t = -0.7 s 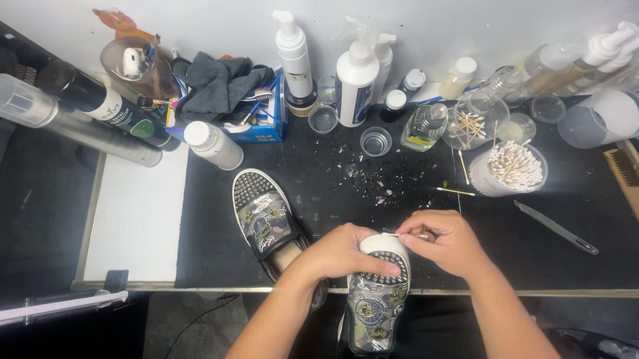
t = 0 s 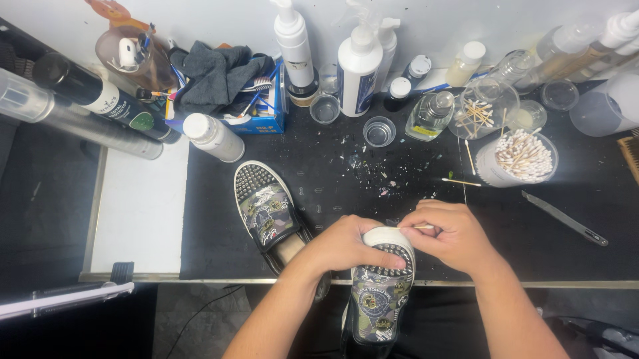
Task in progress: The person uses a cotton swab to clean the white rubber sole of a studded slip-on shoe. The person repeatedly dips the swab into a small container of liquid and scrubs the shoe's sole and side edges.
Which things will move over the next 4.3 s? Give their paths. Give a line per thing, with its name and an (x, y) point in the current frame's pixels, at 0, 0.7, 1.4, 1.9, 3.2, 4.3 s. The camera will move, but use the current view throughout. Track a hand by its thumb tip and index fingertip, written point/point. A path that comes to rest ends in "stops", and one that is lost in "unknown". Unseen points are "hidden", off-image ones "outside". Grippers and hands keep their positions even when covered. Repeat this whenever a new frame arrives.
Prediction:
studded camouflage slip-on shoe: (381, 289) (379, 293) (384, 293) (384, 293) (401, 293) (398, 291)
wooden cotton swab: (416, 227) (412, 226) (408, 225) (408, 208) (437, 224) (429, 224)
left hand: (399, 268)/(397, 249) (397, 269)/(393, 250) (402, 266)/(394, 243) (371, 319)/(345, 251) (426, 264)/(397, 227) (428, 260)/(413, 235)
right hand: (409, 234)/(407, 228) (407, 235)/(404, 228) (408, 231)/(405, 227) (418, 212)/(413, 213) (435, 228)/(429, 222) (427, 229)/(419, 223)

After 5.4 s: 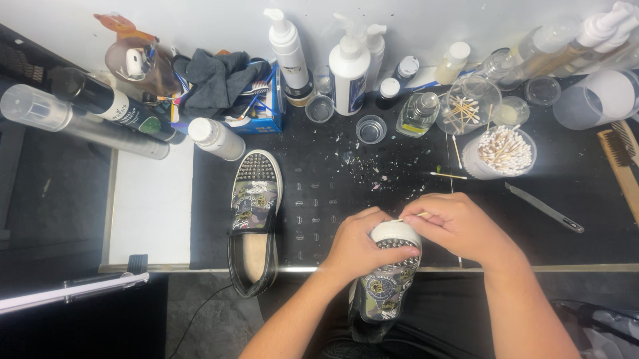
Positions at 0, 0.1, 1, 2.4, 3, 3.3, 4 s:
studded camouflage slip-on shoe: (386, 278) (386, 279) (372, 264) (359, 265) (354, 251) (351, 220) (386, 202)
wooden cotton swab: (413, 216) (416, 216) (433, 210) (427, 197) (498, 125) hidden hidden
left hand: (415, 256)/(396, 232) (414, 256)/(396, 231) (362, 202)/(379, 196) (357, 221)/(375, 203) (349, 184)/(348, 180) (300, 162)/(309, 161) (314, 183)/(305, 162)
right hand: (411, 224)/(404, 217) (415, 225)/(408, 218) (432, 211)/(424, 207) (422, 198)/(421, 193) (478, 126)/(493, 112) (435, 192)/(447, 138) (447, 236)/(448, 192)

